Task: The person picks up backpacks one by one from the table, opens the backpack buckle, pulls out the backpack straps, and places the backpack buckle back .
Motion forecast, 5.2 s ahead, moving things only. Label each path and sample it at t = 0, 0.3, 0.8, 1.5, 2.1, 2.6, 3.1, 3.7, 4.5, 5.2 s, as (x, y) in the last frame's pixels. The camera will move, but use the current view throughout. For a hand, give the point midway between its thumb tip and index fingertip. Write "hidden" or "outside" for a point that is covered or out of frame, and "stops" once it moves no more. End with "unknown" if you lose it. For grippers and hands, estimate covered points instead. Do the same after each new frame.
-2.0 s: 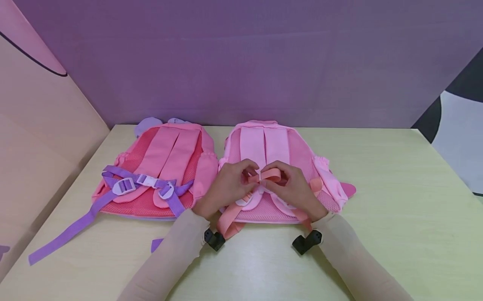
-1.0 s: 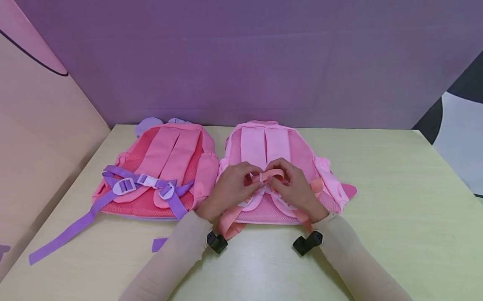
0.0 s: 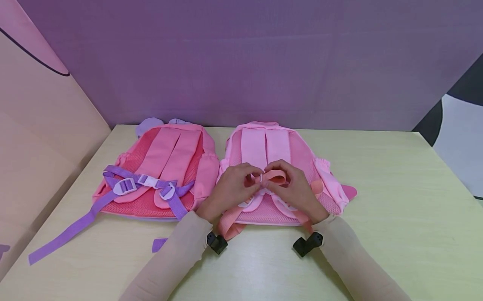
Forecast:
right hand: (273, 176) (273, 176) (276, 175) (281, 169) (290, 160) (299, 156) (304, 154) (315, 160) (316, 175) (283, 172)

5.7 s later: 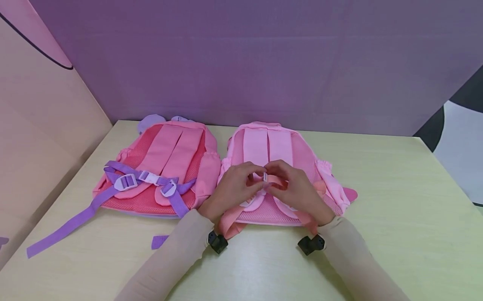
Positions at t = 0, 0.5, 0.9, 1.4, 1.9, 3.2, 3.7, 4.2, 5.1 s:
right hand: (273, 178) (276, 178) (278, 177) (280, 174) (278, 176) (291, 179) (294, 180) (299, 179) (304, 181)

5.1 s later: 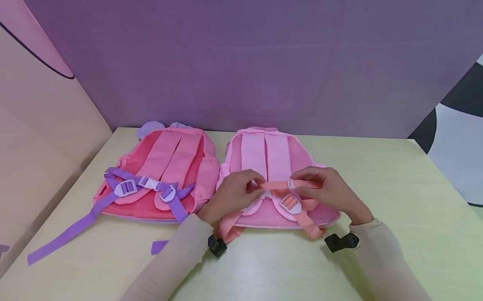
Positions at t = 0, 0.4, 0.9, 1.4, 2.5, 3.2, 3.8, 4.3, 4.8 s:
right hand: (301, 183) (301, 182) (300, 181) (300, 182) (309, 180) (313, 182) (316, 185) (317, 190) (320, 192)

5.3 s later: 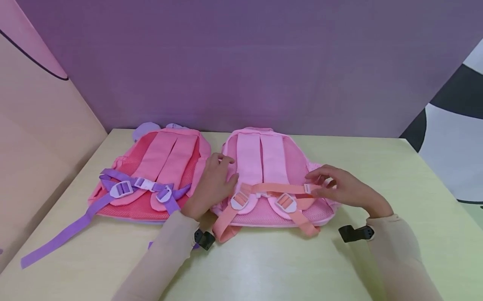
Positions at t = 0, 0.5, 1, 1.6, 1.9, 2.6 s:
light pink backpack with orange straps: (269, 178) (270, 178) (270, 178) (277, 179) (282, 179) hidden
left hand: (246, 170) (243, 176) (246, 180) (253, 182) (258, 183) unknown
right hand: (316, 186) (320, 185) (321, 190) (327, 192) (333, 192) unknown

